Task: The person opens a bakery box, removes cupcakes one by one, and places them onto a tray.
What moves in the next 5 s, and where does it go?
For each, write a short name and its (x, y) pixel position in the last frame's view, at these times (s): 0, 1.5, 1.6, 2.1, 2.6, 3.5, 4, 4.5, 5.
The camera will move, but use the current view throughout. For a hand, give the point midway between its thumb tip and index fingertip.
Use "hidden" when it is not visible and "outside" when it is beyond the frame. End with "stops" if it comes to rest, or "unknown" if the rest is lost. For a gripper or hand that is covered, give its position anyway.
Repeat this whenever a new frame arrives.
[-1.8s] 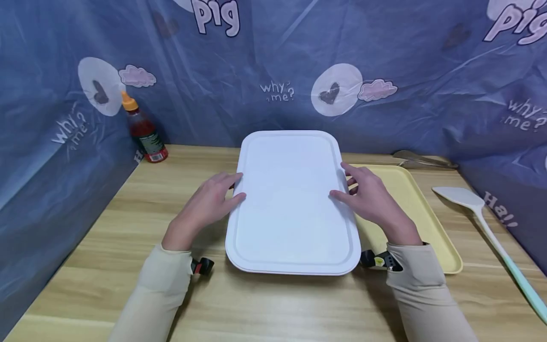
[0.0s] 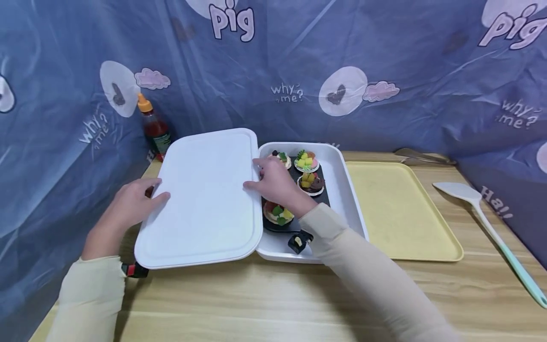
white plastic box lid: (206, 196) (184, 205) (183, 205) (188, 209) stops
left hand: (166, 186) (148, 202) (148, 202) (155, 206) (157, 208) (164, 197) (217, 180) (256, 177) (262, 183)
right hand: (253, 172) (230, 189) (229, 190) (233, 198) (233, 203) (236, 178) (268, 159) (279, 152) (280, 151)

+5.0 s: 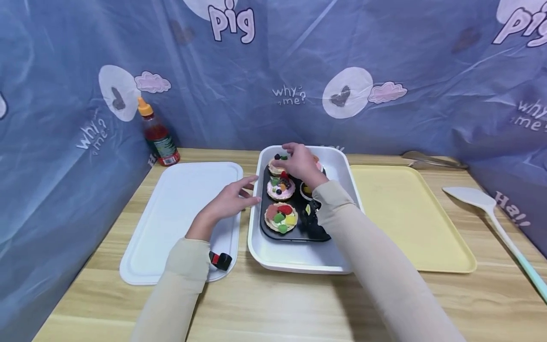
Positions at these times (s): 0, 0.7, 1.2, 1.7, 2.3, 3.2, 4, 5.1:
cream cupcake with strawberry and dark berry: (279, 166) (280, 165) (279, 164) (279, 164) (278, 165) (278, 164) (279, 162) (310, 159)
right hand: (282, 155) (284, 159) (285, 161) (283, 161) (280, 163) (280, 166) (281, 158) (318, 145)

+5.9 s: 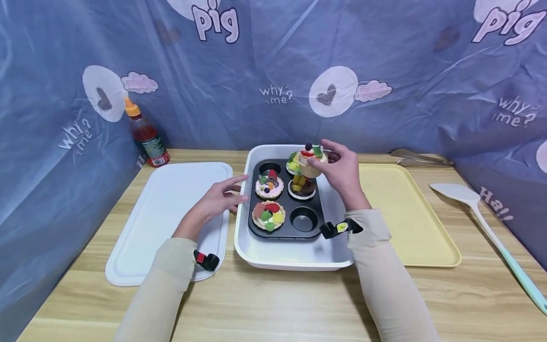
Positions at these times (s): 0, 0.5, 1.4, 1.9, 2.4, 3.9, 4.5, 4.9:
cream cupcake with strawberry and dark berry: (311, 160) (316, 160) (350, 155) (361, 164) (355, 171) stops
right hand: (321, 150) (327, 151) (364, 147) (374, 157) (368, 164) (370, 165) (383, 143) (348, 139)

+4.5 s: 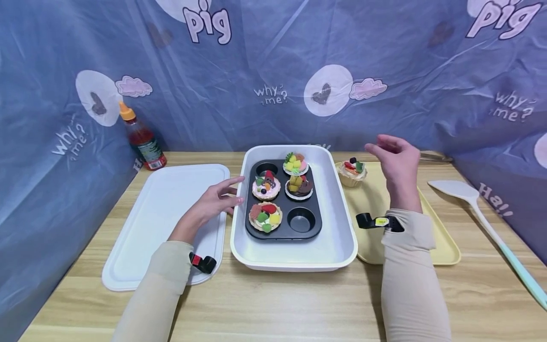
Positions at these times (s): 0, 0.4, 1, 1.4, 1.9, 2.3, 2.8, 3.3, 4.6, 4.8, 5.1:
right hand: (378, 141) (343, 138) (300, 143) (301, 150) (301, 152) (297, 157) (296, 161) stops

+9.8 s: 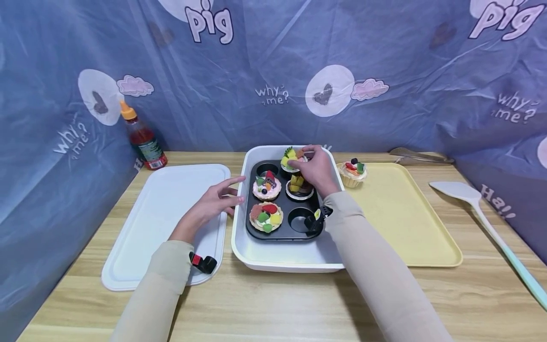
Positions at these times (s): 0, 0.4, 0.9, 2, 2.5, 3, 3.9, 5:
chocolate cupcake with yellow and green fruit: (294, 160) (295, 158) (299, 158) (322, 155) (354, 151) (377, 154) (388, 170) (390, 176)
right hand: (301, 156) (304, 152) (308, 152) (334, 148) (368, 144) (392, 146) (401, 164) (404, 171)

